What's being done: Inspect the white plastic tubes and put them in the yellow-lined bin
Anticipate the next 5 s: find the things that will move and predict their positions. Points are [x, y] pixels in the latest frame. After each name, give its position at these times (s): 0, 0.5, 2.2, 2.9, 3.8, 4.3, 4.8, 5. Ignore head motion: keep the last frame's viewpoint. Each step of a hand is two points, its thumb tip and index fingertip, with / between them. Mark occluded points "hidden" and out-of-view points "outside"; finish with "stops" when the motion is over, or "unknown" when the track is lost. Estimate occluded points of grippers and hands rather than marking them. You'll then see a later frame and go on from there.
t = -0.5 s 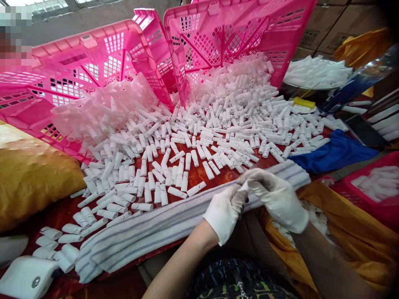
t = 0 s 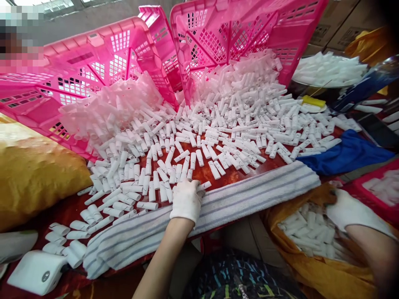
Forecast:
white plastic tube: hidden hidden [217, 172] [234, 179] hidden hidden hidden hidden
white plastic tube: [181, 190] [181, 190] [181, 190] [181, 190] [191, 188] [216, 178] [223, 181] [220, 179]
white plastic tube insert: hidden hidden hidden hidden hidden [228, 169] [235, 167] [229, 177]
left hand: [203, 191]/[201, 186] [205, 185]/[201, 179] [215, 177]/[212, 173] [231, 182]/[230, 190] [193, 189]/[196, 184] [218, 175]/[214, 170] [222, 183]/[218, 177] [223, 181]/[220, 176]

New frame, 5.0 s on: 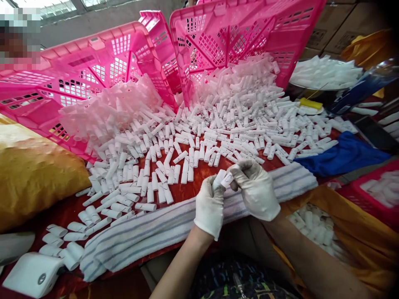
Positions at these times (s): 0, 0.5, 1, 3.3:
white plastic tube: [218, 180] [224, 181] [231, 185] hidden
left hand: [222, 182]/[218, 178] [226, 187]/[220, 181] [230, 188]/[231, 195] [195, 170]/[195, 169]
right hand: [235, 163]/[241, 164] [232, 162]/[235, 165] [239, 180]/[236, 178] [249, 153]/[248, 155]

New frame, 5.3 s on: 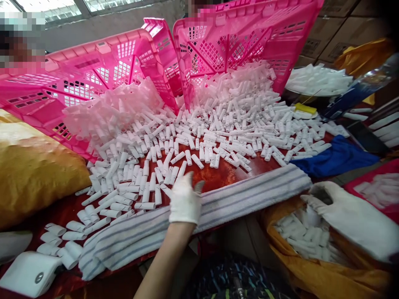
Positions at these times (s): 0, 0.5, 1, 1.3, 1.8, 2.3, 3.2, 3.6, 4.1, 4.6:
white plastic tube: hidden [179, 160] [173, 173] [201, 175] [216, 178] hidden hidden hidden hidden hidden
white plastic tube: hidden hidden [195, 185] [195, 185] [202, 186] [207, 186] [214, 183] [211, 178] [220, 176] [220, 179]
left hand: [202, 181]/[195, 172] [175, 165]/[179, 164] [174, 172]/[170, 166] [200, 176]/[199, 171] [209, 177]/[218, 191] [209, 188]/[208, 180] [221, 184]/[215, 179] [217, 177]/[216, 173] [217, 183]/[218, 189] [221, 182]/[223, 189]

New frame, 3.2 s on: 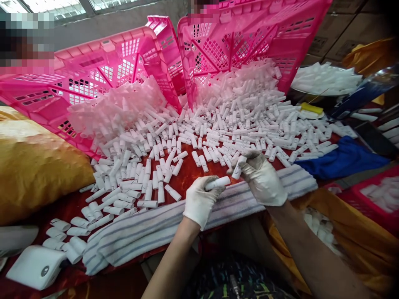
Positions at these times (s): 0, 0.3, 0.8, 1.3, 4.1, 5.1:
white plastic tube: [218, 183] [215, 178] [223, 176] [224, 179] hidden hidden
white plastic tube: hidden hidden hidden hidden [209, 177] [219, 176]
left hand: [225, 185]/[218, 179] [220, 177]/[220, 173] [221, 184]/[221, 189] [225, 182]/[227, 190] [209, 179]/[202, 174] [223, 179]/[221, 174]
right hand: [237, 163]/[246, 158] [236, 164]/[243, 162] [234, 163]/[236, 160] [230, 170]/[232, 168] [239, 169]/[233, 159] [227, 163]/[226, 166]

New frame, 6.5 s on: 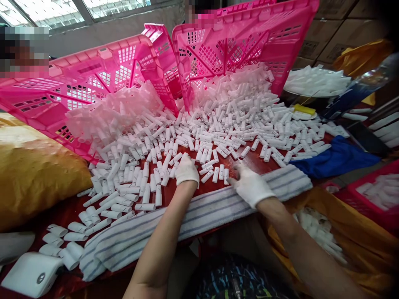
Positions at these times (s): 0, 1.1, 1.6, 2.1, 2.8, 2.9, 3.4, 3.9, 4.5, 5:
white plastic tube: hidden [218, 177] [239, 191] hidden hidden hidden hidden hidden hidden hidden
white plastic tube: hidden hidden hidden hidden [195, 171] [206, 174] [219, 181] [222, 184] [243, 195] hidden
white plastic tube: hidden hidden hidden hidden hidden [176, 186] [176, 186] [176, 186] [176, 186] [182, 178]
right hand: [234, 177]/[236, 169] [225, 167]/[226, 166] [250, 182]/[245, 178] unknown

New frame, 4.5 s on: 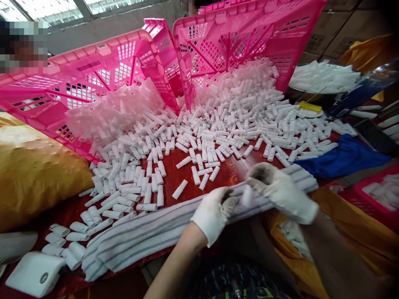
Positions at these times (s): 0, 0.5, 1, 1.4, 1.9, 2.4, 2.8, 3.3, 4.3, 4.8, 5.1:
white plastic tube: [180, 189] [185, 178] [222, 178] [219, 176] [226, 180] hidden hidden hidden hidden hidden hidden
white plastic tube: hidden hidden hidden hidden hidden hidden [196, 179] [221, 179] [226, 181] hidden hidden
white plastic tube insert: hidden hidden hidden hidden hidden [250, 175] [236, 162] [234, 166] hidden hidden hidden
white plastic tube: [183, 162] [183, 162] [183, 162] [183, 162] [183, 162] [183, 162] [183, 162] [183, 162] [183, 162] [185, 169] [186, 174]
left hand: [231, 194]/[228, 189] [191, 179]/[189, 175] [223, 186]/[217, 177] [219, 185]/[213, 176] [229, 184]/[227, 180] [168, 190]/[156, 188] [202, 180]/[200, 174] [219, 187]/[214, 177] [232, 184]/[228, 177] [188, 163]/[184, 153] [191, 173]/[185, 169]
right hand: [254, 182]/[256, 178] [244, 154]/[241, 154] [228, 163]/[238, 159] [227, 168]/[227, 166] [234, 171]/[234, 170] [296, 180]/[296, 178] [235, 167]/[238, 159] [231, 164]/[239, 161] [233, 176]/[233, 173] unknown

